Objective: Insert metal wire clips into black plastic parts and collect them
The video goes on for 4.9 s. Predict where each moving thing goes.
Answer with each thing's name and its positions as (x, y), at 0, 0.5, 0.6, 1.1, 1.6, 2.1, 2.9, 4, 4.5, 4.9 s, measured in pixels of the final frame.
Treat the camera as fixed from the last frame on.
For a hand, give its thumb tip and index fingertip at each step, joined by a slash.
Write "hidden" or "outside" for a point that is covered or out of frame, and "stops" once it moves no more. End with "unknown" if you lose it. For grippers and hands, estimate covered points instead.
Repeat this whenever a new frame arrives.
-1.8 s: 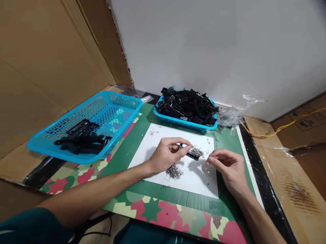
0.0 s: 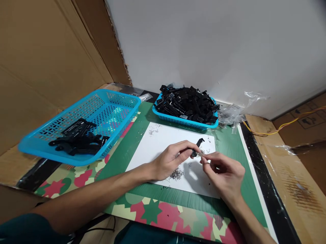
black plastic part: (197, 147) (198, 145) (200, 146) (202, 148) (203, 152) (206, 156) (204, 173) (199, 172) (189, 136) (192, 140)
left hand: (194, 153)/(200, 152) (194, 156)/(195, 135) (194, 157)/(198, 137) (193, 157)/(201, 141) (193, 158)/(202, 150) (196, 162)/(199, 160) (198, 174)/(201, 171) (198, 175)/(200, 173) (186, 139)/(182, 137) (189, 144)/(187, 142)
right hand: (203, 160)/(202, 160) (207, 162)/(203, 162) (206, 162)/(202, 161) (205, 164)/(199, 163) (203, 164)/(198, 165) (212, 162)/(204, 163) (219, 165)/(215, 163) (208, 168)/(205, 171) (207, 156)/(203, 158) (212, 146)/(212, 148)

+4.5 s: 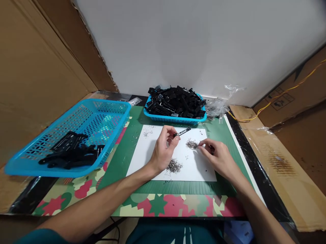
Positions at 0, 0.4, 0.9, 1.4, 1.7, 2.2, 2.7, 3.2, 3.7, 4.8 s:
black plastic part: (182, 132) (185, 136) (188, 138) (192, 136) (191, 139) (189, 140) (188, 143) (196, 153) (195, 157) (195, 158)
left hand: (179, 136)/(176, 134) (182, 139)/(181, 138) (185, 142)/(185, 141) (189, 146)/(193, 144) (192, 152)/(190, 150) (189, 148)/(189, 149) (187, 151)/(190, 151) (196, 163)/(197, 153) (198, 165)/(194, 159) (197, 167)/(194, 161)
right hand: (200, 147)/(198, 150) (204, 138)/(204, 141) (204, 140)/(204, 144) (201, 142)/(201, 146) (192, 146)/(193, 149) (194, 148)/(191, 147) (195, 151)/(191, 152) (203, 149)/(203, 152) (202, 153)/(201, 155) (201, 156)/(202, 159)

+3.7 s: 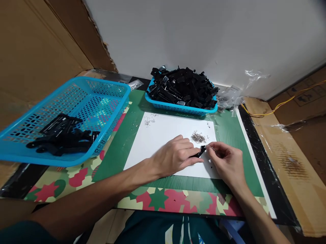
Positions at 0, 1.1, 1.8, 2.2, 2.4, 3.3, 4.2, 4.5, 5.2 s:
black plastic part: (201, 152) (201, 153) (201, 154) (201, 154) (201, 153) (194, 123) (206, 75) (209, 76) hidden
left hand: (203, 161)/(199, 154) (203, 163)/(198, 156) (202, 164)/(198, 157) (202, 165)/(199, 157) (202, 164)/(199, 158) (191, 129)/(193, 122) (206, 79)/(213, 76) (208, 77)/(215, 75) (206, 80)/(210, 81)
right hand: (207, 148)/(206, 149) (206, 151)/(207, 154) (213, 142)/(214, 144) (210, 142)/(210, 144) (211, 142)/(210, 145) (215, 145)/(212, 144) (214, 142)/(207, 146) (213, 142)/(206, 146) (219, 142)/(209, 143)

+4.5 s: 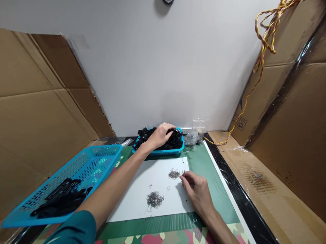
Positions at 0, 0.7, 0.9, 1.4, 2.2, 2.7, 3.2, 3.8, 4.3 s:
black plastic part: hidden hidden hidden hidden (82, 183) (162, 170) (164, 168) (166, 169) (168, 174)
small metal wire clip: hidden hidden hidden hidden hidden hidden (174, 188) (173, 193) (168, 182)
left hand: (172, 132)/(177, 129) (168, 136)/(172, 134) (136, 145)/(142, 143) (99, 187)/(99, 186) (87, 167)/(89, 170) (162, 163)/(166, 168) (164, 173)/(165, 171) (163, 175)/(167, 175) (166, 183)/(168, 183)
right hand: (183, 176)/(181, 181) (186, 175)/(183, 178) (186, 184)/(181, 178) (184, 190)/(180, 189) (175, 191)/(174, 191) (175, 191)/(175, 194) (174, 187)/(175, 192) (175, 193)/(175, 197) (171, 183)/(171, 185)

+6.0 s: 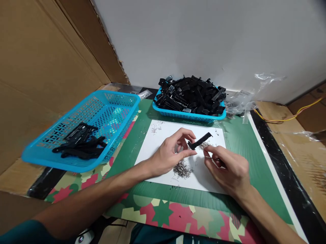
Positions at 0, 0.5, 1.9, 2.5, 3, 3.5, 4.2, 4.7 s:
black plastic part: (200, 141) (202, 144) (204, 151) (205, 154) (204, 159) (204, 159) (200, 157) (200, 154)
left hand: (198, 153)/(194, 140) (198, 155)/(193, 146) (200, 153)/(194, 152) (199, 162)/(200, 154) (198, 163)/(200, 158) (198, 162)/(198, 156) (197, 160)/(195, 160) (197, 157)/(196, 160)
right hand: (210, 154)/(205, 155) (205, 158)/(199, 160) (204, 159)/(198, 154) (210, 160)/(202, 158) (207, 166)/(201, 164) (215, 143)/(208, 141) (201, 150)/(202, 155) (201, 150)/(200, 156)

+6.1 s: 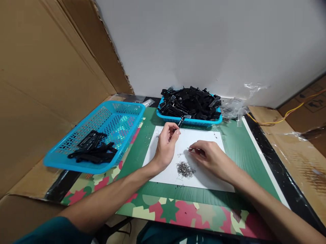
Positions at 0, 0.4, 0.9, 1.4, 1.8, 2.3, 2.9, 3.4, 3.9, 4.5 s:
black plastic part: (180, 123) (181, 124) (188, 132) (190, 132) (191, 132) (191, 133) (192, 133) (199, 138) (200, 142) (200, 143)
left hand: (180, 131)/(178, 131) (179, 133)/(179, 133) (184, 137)/(184, 137) (186, 137)/(185, 137) (187, 137)/(185, 137) (187, 138)/(185, 137) (189, 139)/(187, 138) (199, 151)/(200, 152) (199, 154)/(195, 156) (199, 155)/(196, 157)
right hand: (193, 153)/(188, 154) (190, 146)/(188, 148) (216, 146)/(217, 148) (216, 149)/(217, 151) (218, 145)/(218, 150) (219, 144)/(219, 147) (219, 146)/(220, 148) (209, 151)/(211, 154) (198, 156)/(193, 154) (200, 156)/(196, 159)

